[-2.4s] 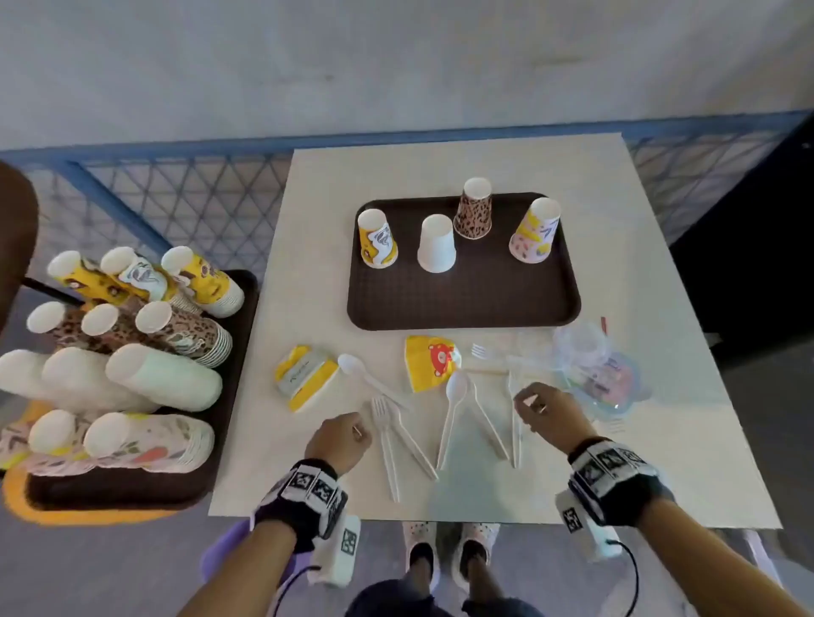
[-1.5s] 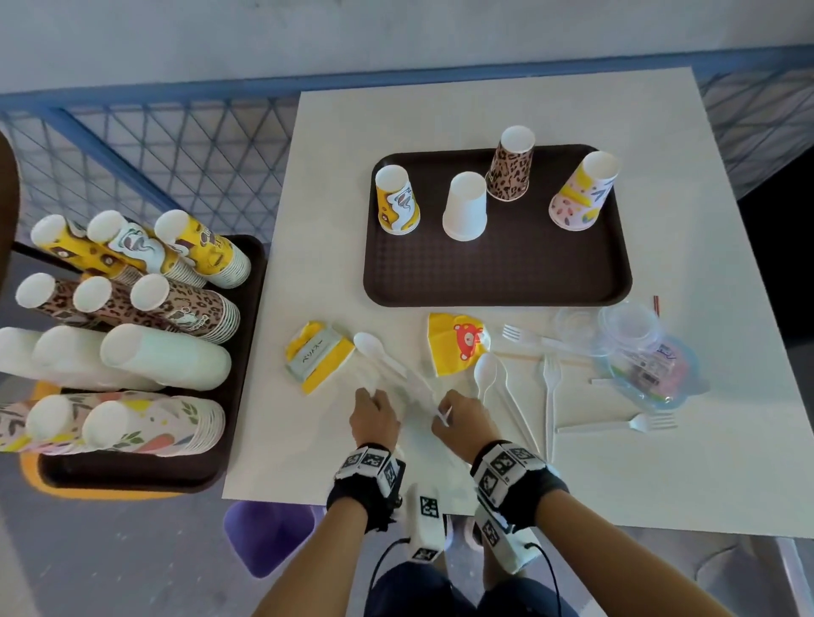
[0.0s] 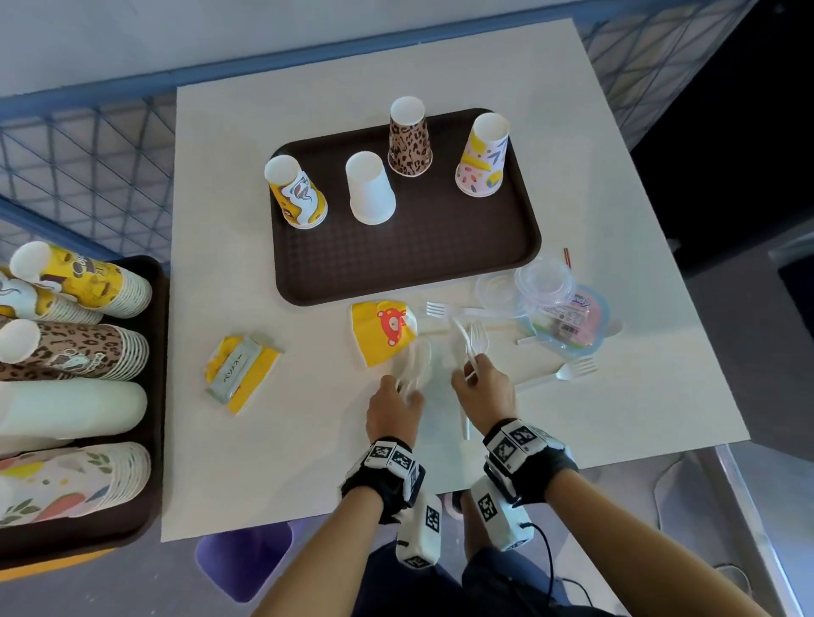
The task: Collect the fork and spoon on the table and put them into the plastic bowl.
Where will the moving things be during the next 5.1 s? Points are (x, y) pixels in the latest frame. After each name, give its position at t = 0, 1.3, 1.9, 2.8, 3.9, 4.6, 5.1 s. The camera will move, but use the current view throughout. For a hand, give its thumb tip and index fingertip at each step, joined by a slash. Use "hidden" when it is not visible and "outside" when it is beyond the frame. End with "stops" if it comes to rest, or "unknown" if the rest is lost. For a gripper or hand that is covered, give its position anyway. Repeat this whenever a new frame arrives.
bunch of white plastic forks and spoons: (412, 369) (476, 356) (474, 368) (490, 314) (486, 360) (505, 338) (580, 388)
bunch of white plastic spoons and forks: (472, 356) (594, 377) (613, 366) (626, 323) (630, 335) (645, 324) (567, 310)
thin wooden stick: (436, 332) (436, 332) (436, 332) (436, 332) hidden (497, 372) (467, 336)
left hand: (418, 391)/(402, 385) (470, 380)/(455, 373) (452, 378)/(449, 365) (470, 321)/(466, 298) (462, 372)/(471, 344) (490, 358)/(487, 329) (545, 369)/(561, 368)
right hand: (456, 370)/(466, 376) (561, 384)/(568, 397) (599, 390)/(602, 403) (607, 336)/(609, 349) (610, 364)/(636, 359) (643, 349)/(642, 368) (561, 323)/(554, 344)

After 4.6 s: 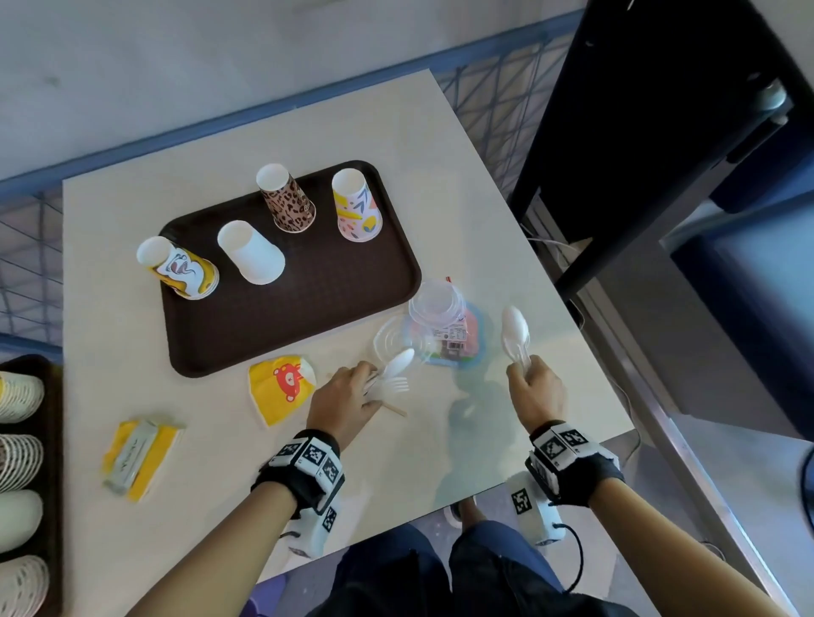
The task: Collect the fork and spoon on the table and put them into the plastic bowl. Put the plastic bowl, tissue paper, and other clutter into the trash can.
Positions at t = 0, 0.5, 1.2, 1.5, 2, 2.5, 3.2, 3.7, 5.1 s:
bunch of white plastic forks and spoons: (388, 377) (449, 416) (428, 366) (392, 408) (389, 411) (434, 303) (414, 326) (414, 356) (387, 402)
bunch of white plastic spoons and forks: (516, 338) (444, 337) (508, 315) (483, 322) (486, 334) (461, 329) (432, 316) hidden hidden
small clear plastic container: (438, 304) (438, 304) (438, 304) (438, 304) (438, 304) (438, 304) (438, 304) (433, 309) (452, 342)
thin wooden stick: (393, 408) (344, 381) (343, 373) (342, 378) hidden hidden hidden hidden hidden
left hand: (378, 398)/(374, 369) (418, 402)/(433, 399) (399, 391)/(413, 366) (353, 465)/(372, 416) (374, 440)/(363, 417) (445, 315)/(421, 299) (434, 342)/(431, 350) (402, 376)/(392, 346) (381, 414)/(375, 391)
right hand: (513, 364)/(519, 381) (434, 353)/(434, 373) (488, 315)/(490, 337) (466, 330)/(473, 350) (466, 345)/(477, 360) (466, 306)/(428, 340) (430, 319)/(408, 361) (446, 336)/(436, 302) (455, 344)/(471, 323)

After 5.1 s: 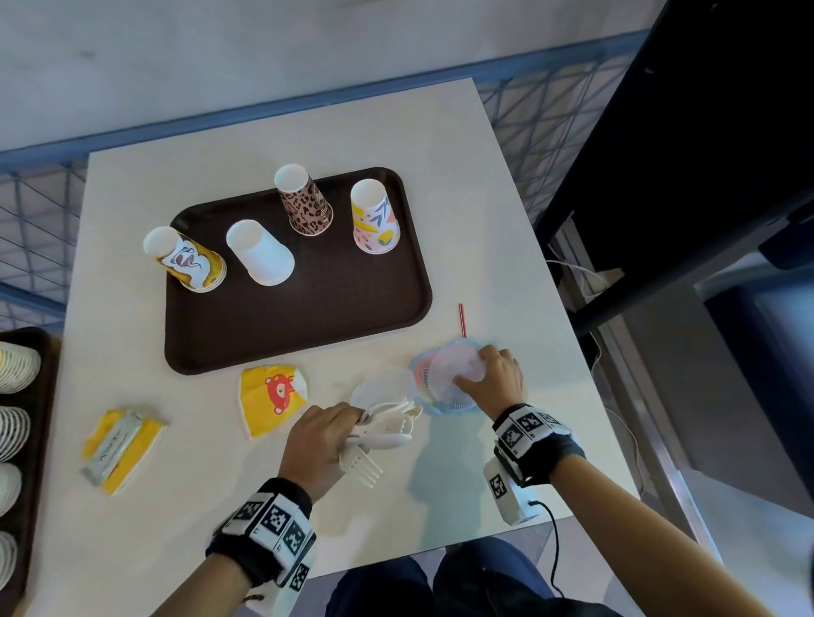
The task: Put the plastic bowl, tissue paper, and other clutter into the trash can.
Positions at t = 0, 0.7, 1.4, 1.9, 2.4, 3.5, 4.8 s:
bunch of white plastic forks and spoons: (375, 435) (484, 438) (467, 321) (470, 331) (426, 379) (265, 390) (406, 400)
blue-rimmed plastic bowl: (449, 377) (496, 384) (546, 374) (548, 370) (504, 379) (328, 423) (493, 401)
small clear plastic container: (455, 371) (494, 384) (540, 384) (541, 383) (505, 386) (362, 422) (503, 395)
left hand: (367, 446)/(363, 424) (456, 406)/(461, 419) (465, 332)/(445, 332) (449, 350)/(445, 340) (417, 389)/(401, 380) (275, 407)/(258, 369) (384, 419)/(381, 396)
right hand: (458, 378)/(478, 357) (509, 382)/(491, 372) (551, 379)/(547, 371) (549, 379)/(544, 374) (514, 379)/(509, 373) (374, 421)/(385, 417) (511, 392)/(515, 396)

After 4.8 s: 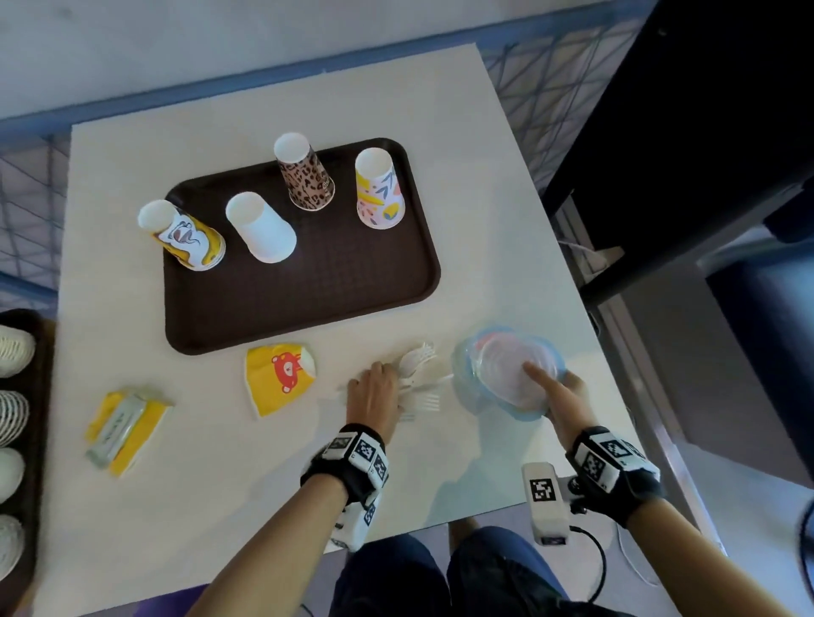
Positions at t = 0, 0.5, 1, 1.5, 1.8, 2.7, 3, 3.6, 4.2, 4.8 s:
bunch of white plastic forks and spoons: (416, 377) (259, 361) (310, 359) (265, 376) (178, 386) (88, 413) (121, 406) (55, 498) outside outside
blue-rimmed plastic bowl: (513, 371) (431, 352) (422, 386) (391, 393) (330, 392) (283, 398) (278, 401) (260, 416) (144, 590) (150, 589)
small clear plastic container: (515, 369) (419, 354) (396, 381) (355, 389) (284, 394) hidden hidden hidden hidden hidden
flattened yellow bear paper cup: (280, 377) (280, 377) (276, 394) (265, 426) (204, 432) (205, 412) (194, 421) (187, 445) outside outside
yellow and grey tissue packet: (126, 430) (126, 430) (126, 430) (126, 430) (126, 430) (138, 423) (164, 438) (142, 499) outside outside
left hand: (394, 396)/(390, 372) (262, 391)/(241, 365) (291, 379)/(290, 335) (269, 401)/(253, 387) (195, 418)/(177, 426) (103, 426)/(97, 413) (127, 428)/(111, 430) (87, 510)/(75, 525) outside outside
right hand: (523, 366)/(526, 369) (427, 345)/(428, 343) (401, 369)/(405, 367) (362, 378)/(367, 373) (279, 387)/(284, 375) (180, 398)/(222, 378) (174, 409)/(207, 386) (165, 451)/(175, 424) outside outside

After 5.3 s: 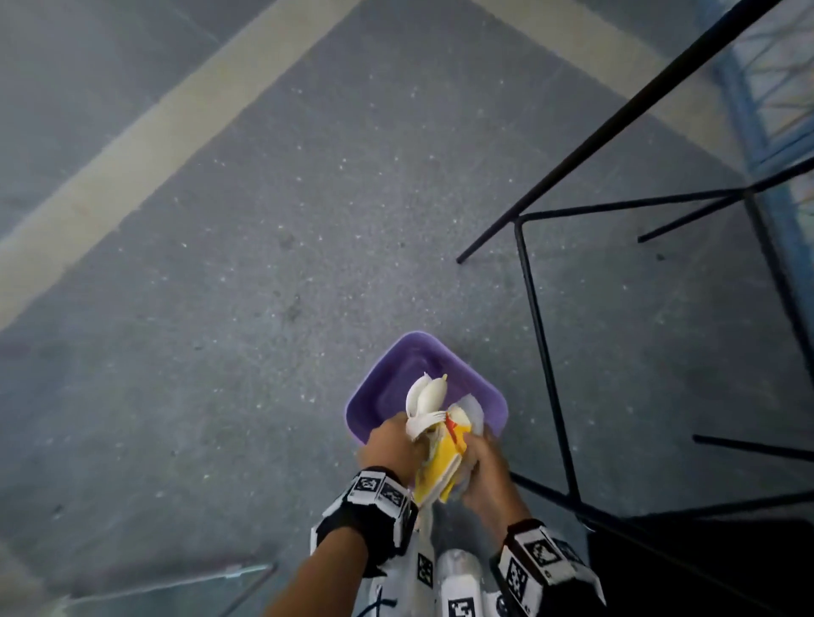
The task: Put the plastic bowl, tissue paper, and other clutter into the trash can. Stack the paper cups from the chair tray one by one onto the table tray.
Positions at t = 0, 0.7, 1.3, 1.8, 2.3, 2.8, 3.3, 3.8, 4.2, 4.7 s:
bunch of white plastic forks and spoons: (425, 405) (416, 379) hidden hidden hidden hidden hidden hidden hidden hidden
blue-rimmed plastic bowl: (463, 422) (427, 414) (427, 414) (427, 414) (427, 414) (427, 414) (427, 414) hidden hidden hidden
flattened yellow bear paper cup: (455, 439) (465, 405) hidden hidden hidden hidden hidden hidden hidden hidden
left hand: (429, 429)/(418, 428) (421, 438)/(435, 423) outside unknown
right hand: (453, 424)/(441, 420) (459, 438)/(425, 440) unknown

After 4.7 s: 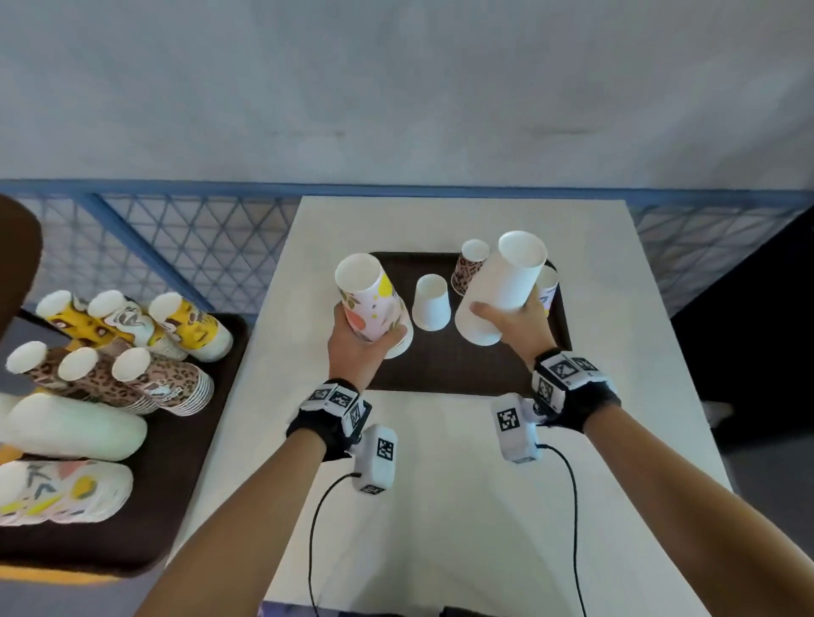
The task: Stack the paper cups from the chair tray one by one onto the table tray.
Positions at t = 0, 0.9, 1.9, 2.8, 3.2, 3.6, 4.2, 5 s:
stack of pink floral paper cups: (374, 304) (474, 221) (554, 298) (554, 298) (554, 298) hidden hidden hidden
stack of white paper cups: (501, 288) (621, 235) (506, 276) (436, 303) stops
stack of leopard-print paper cups: (164, 380) (164, 380) (164, 380) (164, 380) (164, 380) (164, 380) (154, 416) (172, 435)
stack of yellow cartoon paper cups: (192, 326) (192, 326) (192, 326) (192, 326) (192, 326) (192, 326) (187, 352) (185, 348)
left hand: (407, 332)/(367, 303) (511, 236)/(475, 206) (409, 384)/(414, 380) (328, 485)/(313, 429) (264, 481)/(251, 437) (160, 386)/(110, 349) (146, 410)/(120, 387) (193, 427)/(144, 426)
right hand: (470, 308)/(495, 280) (576, 251)/(604, 230) (472, 290)/(495, 265) (414, 295)/(470, 266) (247, 336)/(257, 289) (172, 337)/(193, 279) (172, 373)/(193, 335) (170, 376)/(186, 333)

